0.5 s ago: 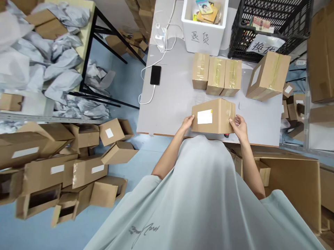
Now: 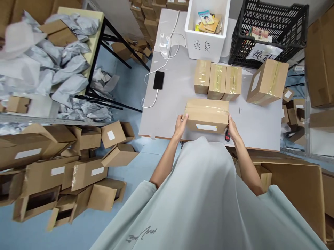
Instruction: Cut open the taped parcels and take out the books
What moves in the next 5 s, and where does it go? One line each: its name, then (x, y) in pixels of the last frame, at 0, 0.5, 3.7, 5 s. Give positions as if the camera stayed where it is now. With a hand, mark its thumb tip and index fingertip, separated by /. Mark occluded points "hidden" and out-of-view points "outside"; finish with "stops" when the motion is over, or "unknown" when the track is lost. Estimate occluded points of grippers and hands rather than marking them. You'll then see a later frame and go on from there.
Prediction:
red and black utility knife: (228, 134) (228, 134) (228, 134) (194, 121)

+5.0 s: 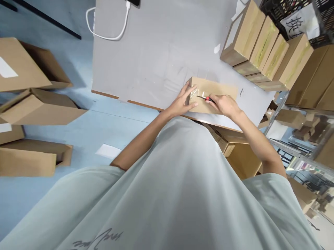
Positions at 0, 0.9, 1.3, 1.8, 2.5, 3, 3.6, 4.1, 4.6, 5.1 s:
taped cardboard parcel with white label: (211, 96) (210, 98) (212, 97) (201, 97) (230, 100) (231, 103) (232, 103) (232, 104) (233, 104) (232, 106)
red and black utility knife: (208, 99) (199, 96) (241, 105) (236, 112) (266, 111) (257, 110) (233, 113) (228, 111) (226, 111) (222, 121)
left hand: (198, 106)/(196, 86) (199, 108)/(199, 89) (198, 106)/(196, 87) (184, 101)/(179, 82) (206, 105)/(202, 89) (218, 93)/(215, 89) (215, 94)/(214, 91) (218, 94)/(216, 91) (217, 95)/(219, 94) (216, 98)/(217, 95)
right hand: (205, 101)/(209, 101) (205, 98)/(206, 97) (239, 105)/(241, 105) (230, 103)/(230, 109) (252, 107)/(250, 112) (247, 107)/(245, 106) (227, 114)/(222, 111) (223, 112)/(218, 110) (224, 115)/(221, 113) (224, 126)/(220, 125)

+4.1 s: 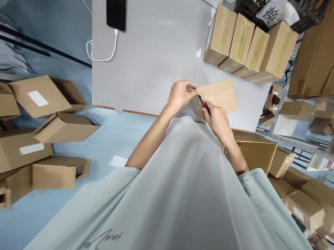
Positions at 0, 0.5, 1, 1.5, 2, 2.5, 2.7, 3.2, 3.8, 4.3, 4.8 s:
taped cardboard parcel with white label: (215, 99) (215, 99) (216, 102) (217, 101) (216, 104) (214, 101) (213, 101) (213, 101) (214, 103) (203, 104) (195, 102)
red and black utility knife: (205, 105) (203, 105) (202, 116) (243, 105) (234, 113) (235, 110) (233, 107) (233, 105) (233, 118) (229, 112) (220, 109)
left hand: (199, 91)/(198, 89) (198, 92)/(199, 91) (198, 95)/(199, 93) (202, 96)/(198, 91) (213, 95)/(211, 87) (228, 107)/(230, 101) (228, 107)/(231, 101) (230, 107)/(232, 101) (232, 108)/(231, 103) (207, 109)/(203, 93) (169, 104)/(170, 96)
right hand: (204, 108)/(201, 107) (204, 111)/(205, 109) (208, 122)/(206, 122) (235, 107)/(235, 106) (231, 113)/(228, 118) (236, 112)/(233, 106) (233, 109)/(231, 103) (232, 108)/(233, 102) (234, 122)/(231, 122) (226, 108)/(224, 114) (215, 108)/(216, 113)

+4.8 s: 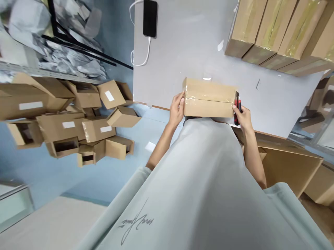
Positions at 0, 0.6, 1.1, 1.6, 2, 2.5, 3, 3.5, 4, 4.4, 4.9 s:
taped cardboard parcel with white label: (210, 99) (222, 96) (219, 95) (223, 96) (224, 98) (210, 96) (232, 98) stops
red and black utility knife: (237, 107) (232, 100) (211, 97) (242, 103) (264, 107) (241, 106) (265, 96) (249, 106) (217, 108) (216, 119) (266, 113)
left hand: (183, 101)/(186, 93) (204, 103)/(205, 88) (204, 101)/(206, 90) (204, 103)/(205, 89) (204, 102)/(205, 89) (184, 97)/(182, 85) unknown
right hand: (232, 105)/(234, 111) (230, 101)/(232, 100) (208, 99)/(213, 98) unknown

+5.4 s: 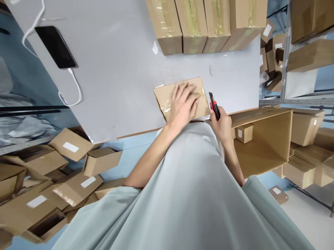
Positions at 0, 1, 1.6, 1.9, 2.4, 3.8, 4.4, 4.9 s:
taped cardboard parcel with white label: (182, 101) (181, 101) (180, 104) (164, 106) (159, 104) (179, 102) (180, 109) (180, 100)
red and black utility knife: (214, 107) (206, 98) (223, 112) (209, 100) (202, 95) (219, 104) stops
left hand: (201, 102)/(202, 95) (199, 104)/(200, 96) (186, 103)/(182, 90) (146, 111)/(128, 97) (139, 107)/(145, 108) (159, 101)/(157, 108) (169, 122)/(159, 114) (171, 125)/(155, 109)
right hand: (210, 110)/(210, 109) (203, 106)/(210, 98) (221, 115)/(220, 111) (205, 98)/(206, 101) (196, 95)/(200, 99) (207, 99)/(210, 102) (201, 91)/(200, 83) (200, 64)/(201, 59)

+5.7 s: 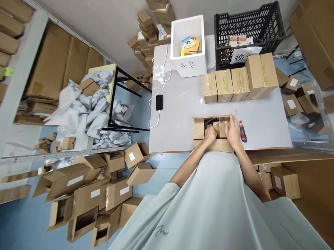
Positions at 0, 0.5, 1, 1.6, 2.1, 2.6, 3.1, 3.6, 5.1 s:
taped cardboard parcel with white label: (214, 133) (206, 145) stops
yellow book with green title panel: (215, 128) (202, 125) (209, 122) (209, 129) (212, 122) (204, 119) (211, 117) (210, 126) (205, 112)
left hand: (215, 130)/(215, 128) (194, 135)/(195, 134) (191, 127)/(193, 119) (194, 130)/(204, 127) (200, 128)/(198, 122) (197, 127)/(197, 124) (214, 139)/(214, 136) (199, 132)/(201, 127) (200, 133)/(202, 125)
right hand: (226, 123)/(228, 113) (230, 116)/(229, 115) (218, 128)/(223, 118) (215, 135)/(211, 123) (217, 126)/(218, 124) (216, 127)/(217, 121) (211, 128)/(215, 123) (217, 126)/(217, 120) (197, 135)/(201, 117)

